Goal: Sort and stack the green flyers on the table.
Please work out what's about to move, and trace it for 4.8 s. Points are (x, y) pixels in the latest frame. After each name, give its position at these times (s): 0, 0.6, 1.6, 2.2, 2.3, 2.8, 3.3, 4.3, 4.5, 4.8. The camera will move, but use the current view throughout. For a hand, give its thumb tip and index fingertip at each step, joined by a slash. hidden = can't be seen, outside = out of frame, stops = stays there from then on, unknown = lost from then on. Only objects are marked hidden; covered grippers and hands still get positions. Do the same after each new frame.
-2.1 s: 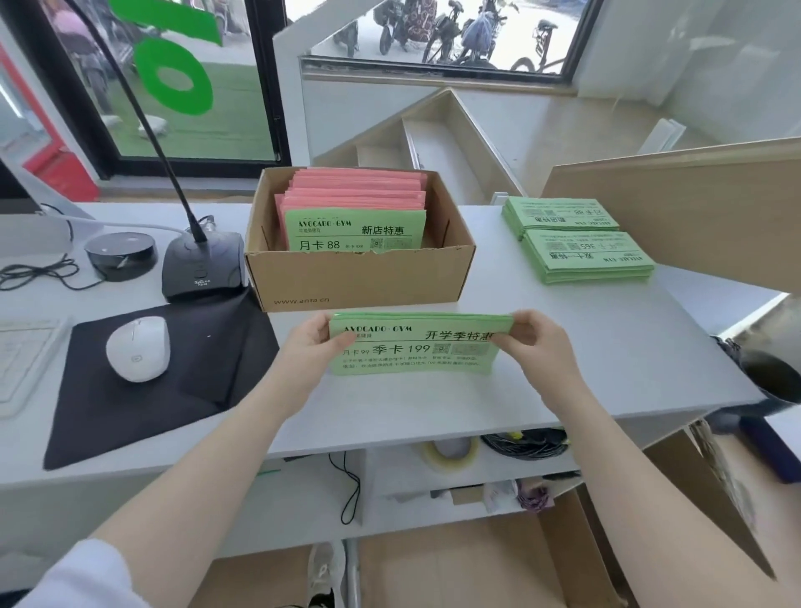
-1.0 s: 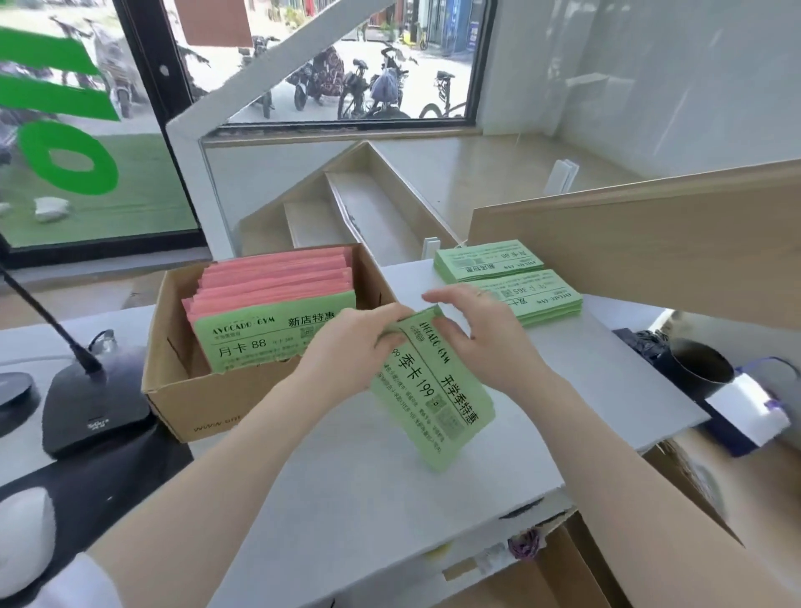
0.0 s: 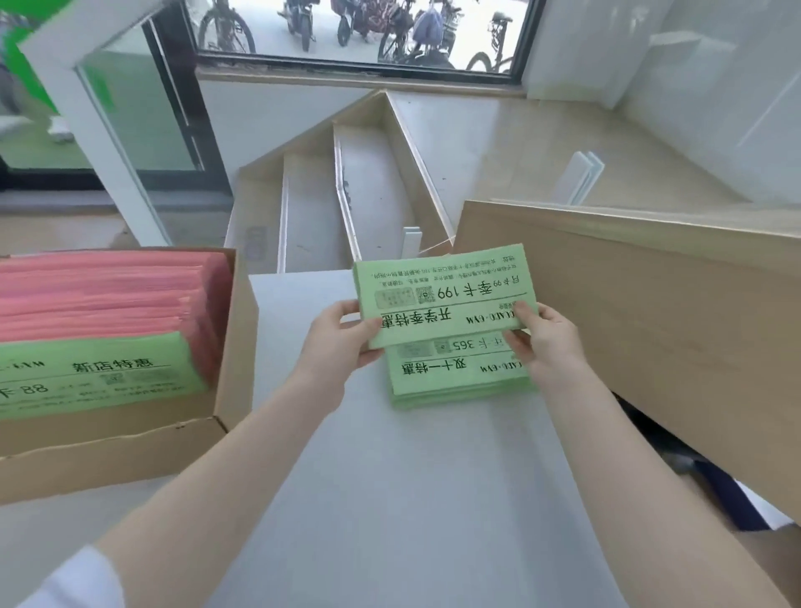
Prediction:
large stack of pink flyers: (100, 297) (100, 297) (100, 297) (100, 297) (100, 297) (100, 297) (100, 297) (100, 297) (100, 297) (122, 299)
left hand: (376, 319)/(375, 305) (395, 285)/(392, 274) (442, 312)/(423, 250) (457, 260)/(457, 255) (457, 261)/(456, 257) (456, 256)/(455, 267) (382, 282)/(377, 280) (250, 302)/(269, 290) (84, 353)/(112, 330) (50, 352)/(91, 292)
right hand: (514, 302)/(514, 303) (504, 282)/(509, 276) (452, 306)/(449, 251) (465, 312)/(470, 275) (465, 309)/(469, 273) (463, 309)/(470, 270) (492, 268)/(495, 265) (285, 307)/(263, 304) (171, 343)/(145, 346) (144, 376)/(173, 378)

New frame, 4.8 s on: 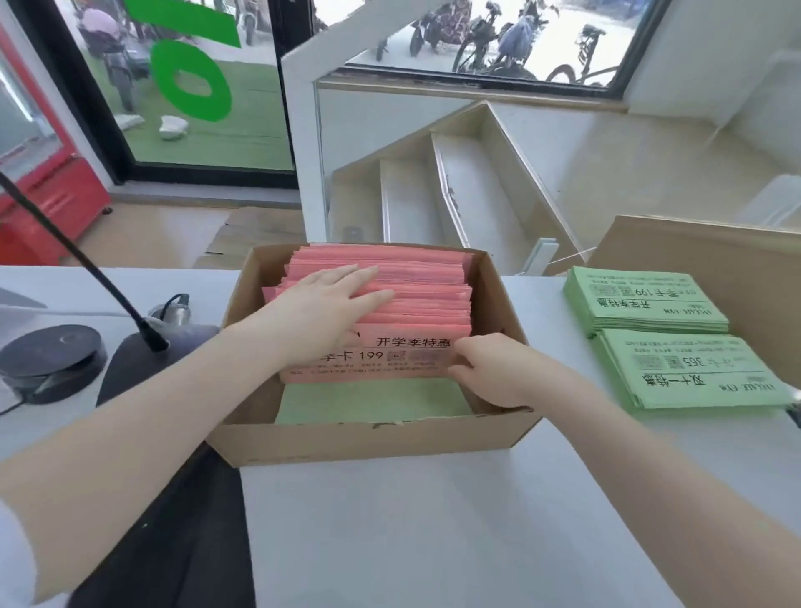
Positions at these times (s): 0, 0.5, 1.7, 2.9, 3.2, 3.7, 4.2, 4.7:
green 88 flyer bundle: (373, 401) (379, 421) (380, 376) (384, 401) (380, 368) (386, 363) (385, 363) (382, 375)
large stack of pink flyers: (376, 288) (371, 287) (380, 292) (386, 312) (385, 282) (378, 277) (378, 279) (371, 271)
left hand: (363, 331)/(395, 281) (355, 318)/(395, 274) (376, 354)/(367, 244) (371, 359)/(399, 251) (375, 331)/(383, 239) (382, 319)/(391, 264) (383, 327)/(395, 264) (382, 362)/(419, 306)
right hand: (447, 359)/(454, 364) (429, 385)/(429, 379) (403, 356)/(408, 243) (418, 366)/(382, 272) (405, 337)/(400, 245) (422, 326)/(448, 321) (449, 357)/(461, 356) (445, 368)/(436, 364)

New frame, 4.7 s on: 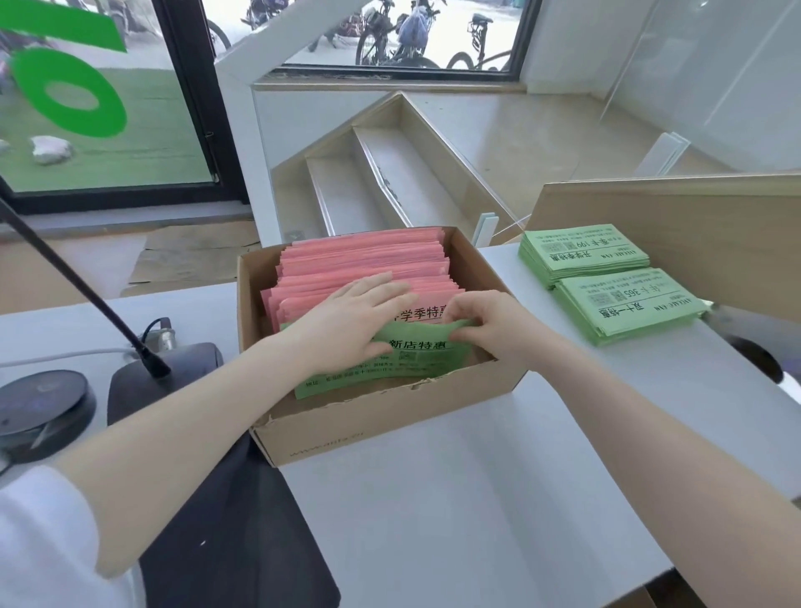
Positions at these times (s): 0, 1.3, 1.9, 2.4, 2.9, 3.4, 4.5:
green 88 flyer bundle: (386, 357) (568, 474) (587, 467) (653, 418) (640, 356) (627, 296) (632, 297)
left hand: (396, 339)/(419, 283) (535, 507)/(545, 491) (528, 500)/(552, 482) (652, 360)/(651, 345) (662, 352)/(663, 349) (599, 281)/(602, 281) (625, 296)/(600, 267)
right hand: (452, 333)/(448, 330) (674, 471)/(659, 454) (682, 465)/(685, 458) (745, 359)/(727, 309) (728, 295)/(715, 294) (699, 284)/(704, 280) (684, 287)/(679, 267)

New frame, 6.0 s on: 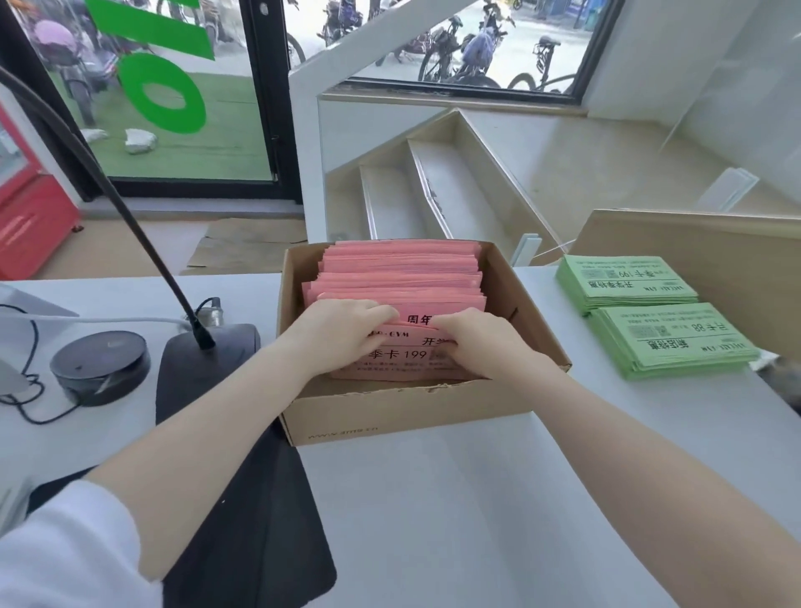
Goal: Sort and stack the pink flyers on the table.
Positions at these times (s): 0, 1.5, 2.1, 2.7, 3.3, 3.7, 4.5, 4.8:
pink 199 flyer bundle: (398, 352) (603, 483) (767, 499) (717, 444) (712, 435) (777, 403) (754, 393) (732, 419)
left hand: (389, 324)/(401, 305) (545, 503)/(551, 474) (739, 447)/(766, 439) (688, 448)/(683, 430) (738, 481)/(670, 390) (772, 406)/(751, 353) (750, 357)/(789, 350) (716, 421)/(733, 401)
right hand: (444, 335)/(432, 329) (679, 506)/(666, 475) outside (796, 418)/(797, 404) (787, 437)/(777, 422) outside outside/(786, 365) (743, 401)/(732, 389)

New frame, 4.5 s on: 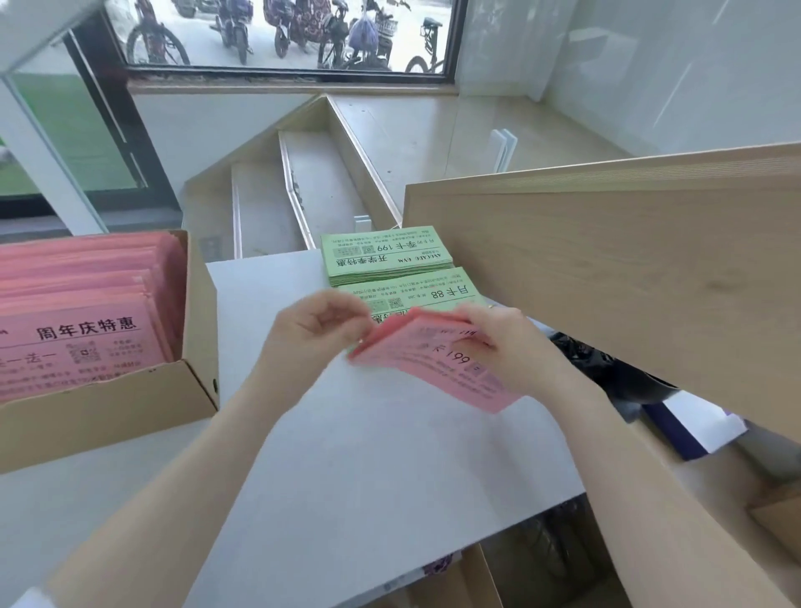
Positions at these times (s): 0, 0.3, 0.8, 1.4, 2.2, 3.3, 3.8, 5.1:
pink 199 flyer bundle: (436, 357) (422, 387) (419, 378) (418, 377) (428, 365) (467, 358) (436, 389) (443, 385)
left hand: (368, 324)/(371, 313) (375, 394)/(379, 372) (348, 380)/(355, 364) (334, 332)/(351, 343) (387, 338)/(396, 325) (405, 372)/(411, 360) (385, 381)/(373, 359) (173, 371)/(192, 361)
right hand: (461, 340)/(439, 325) (415, 368)/(412, 356) (480, 373)/(479, 353) (489, 327)/(486, 335) (449, 358)/(437, 346) (470, 350)/(465, 338) (500, 372)/(503, 365) (269, 372)/(258, 378)

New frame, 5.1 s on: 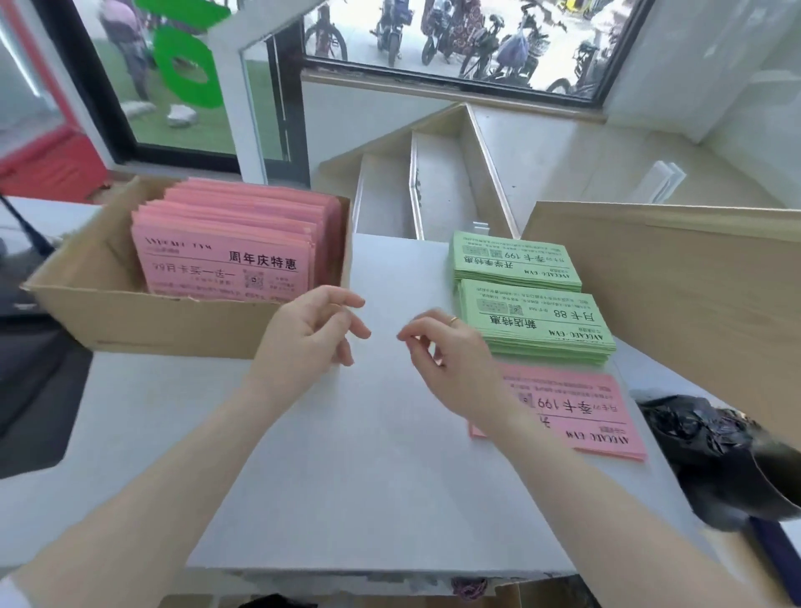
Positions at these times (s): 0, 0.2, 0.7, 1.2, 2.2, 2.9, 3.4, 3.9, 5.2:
pink anniversary flyer bundle: (223, 266) (223, 266) (246, 284) (258, 298) (323, 478) (322, 418) (324, 453) (308, 370) (439, 432)
left hand: (343, 313)/(363, 308) (238, 251)/(253, 253) (181, 261)/(201, 206) (184, 262)/(200, 198) (188, 455)/(193, 427) (210, 452)/(207, 430) (193, 402)/(228, 387) (207, 391)/(191, 366) (356, 385)/(371, 394)
right hand: (411, 339)/(399, 341) (311, 288)/(297, 289) (249, 262)/(237, 226) (258, 289)/(264, 277) (364, 486)/(374, 484) (339, 482)/(342, 474) (290, 452)/(254, 445) (280, 411)/(264, 381) (523, 419)/(513, 419)

